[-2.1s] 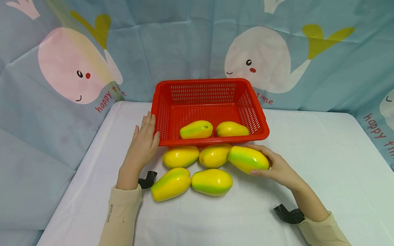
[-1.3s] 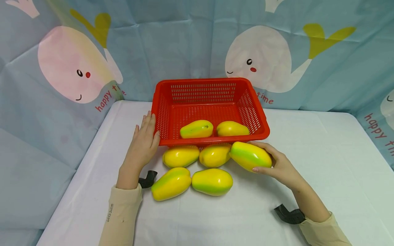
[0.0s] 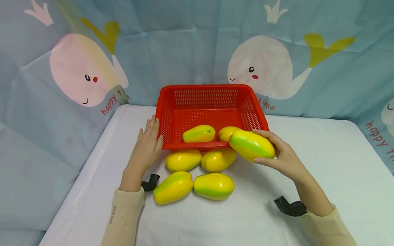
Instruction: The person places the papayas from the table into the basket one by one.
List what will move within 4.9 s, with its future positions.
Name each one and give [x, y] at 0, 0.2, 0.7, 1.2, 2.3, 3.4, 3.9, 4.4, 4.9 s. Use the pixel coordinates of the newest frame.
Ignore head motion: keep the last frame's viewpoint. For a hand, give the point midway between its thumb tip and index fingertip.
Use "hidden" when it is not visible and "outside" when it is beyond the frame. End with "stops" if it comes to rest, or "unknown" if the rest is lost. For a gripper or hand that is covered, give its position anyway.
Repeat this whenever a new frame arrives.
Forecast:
yellow-green papaya: [252, 146] [243, 138] [220, 129] [209, 127] [213, 131] [212, 131] [201, 134] stops
right hand: [251, 145] [242, 137] [217, 126] [204, 125] [208, 129] [208, 130] [197, 134] [199, 133] [201, 128]

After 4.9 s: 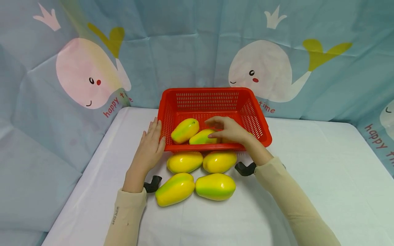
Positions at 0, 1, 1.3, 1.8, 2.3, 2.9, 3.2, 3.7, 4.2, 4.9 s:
right hand: [203, 130] [228, 146] [234, 152] [232, 161] [223, 175] [218, 182] [217, 186] [217, 192] stops

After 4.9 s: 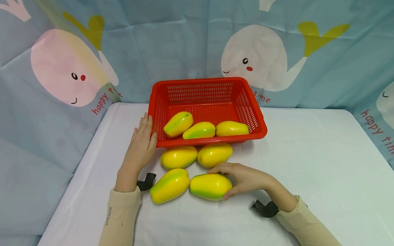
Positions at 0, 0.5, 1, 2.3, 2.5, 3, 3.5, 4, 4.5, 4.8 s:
yellow-green papaya: [211, 187] [213, 186] [215, 185] [226, 161] [229, 150] [228, 130] [229, 113] [230, 106] [223, 108] [222, 109]
right hand: [210, 188] [213, 187] [216, 185] [231, 163] [235, 152] [233, 130] [234, 113] [232, 106] [223, 107] [222, 108]

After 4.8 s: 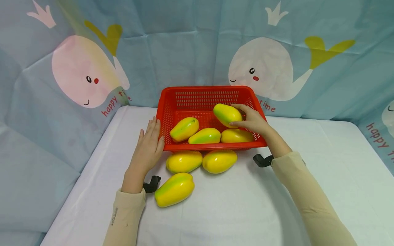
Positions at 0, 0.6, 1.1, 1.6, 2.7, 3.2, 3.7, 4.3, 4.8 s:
right hand: [228, 114] [228, 115] [228, 116] [230, 114] [244, 129] [249, 139] [251, 150] [244, 160] [236, 161]

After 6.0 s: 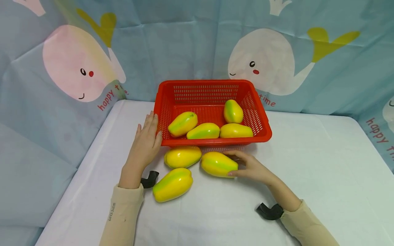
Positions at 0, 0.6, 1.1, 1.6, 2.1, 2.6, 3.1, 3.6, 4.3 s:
yellow-green papaya: [220, 165] [218, 168] [216, 171] [217, 170] [218, 170] [217, 164] [219, 144] [217, 128] [216, 108]
right hand: [221, 165] [212, 169] [210, 172] [211, 171] [211, 172] [210, 164] [214, 144] [210, 126] [211, 103]

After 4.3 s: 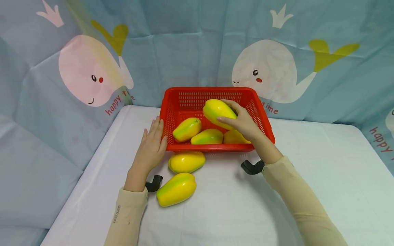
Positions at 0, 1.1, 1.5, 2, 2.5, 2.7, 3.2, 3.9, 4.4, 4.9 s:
yellow-green papaya: [220, 113] [218, 120] stops
right hand: [215, 109] [214, 118] [215, 120] [218, 118] [218, 118] [219, 116] [219, 114] [216, 129] [206, 148] [187, 173]

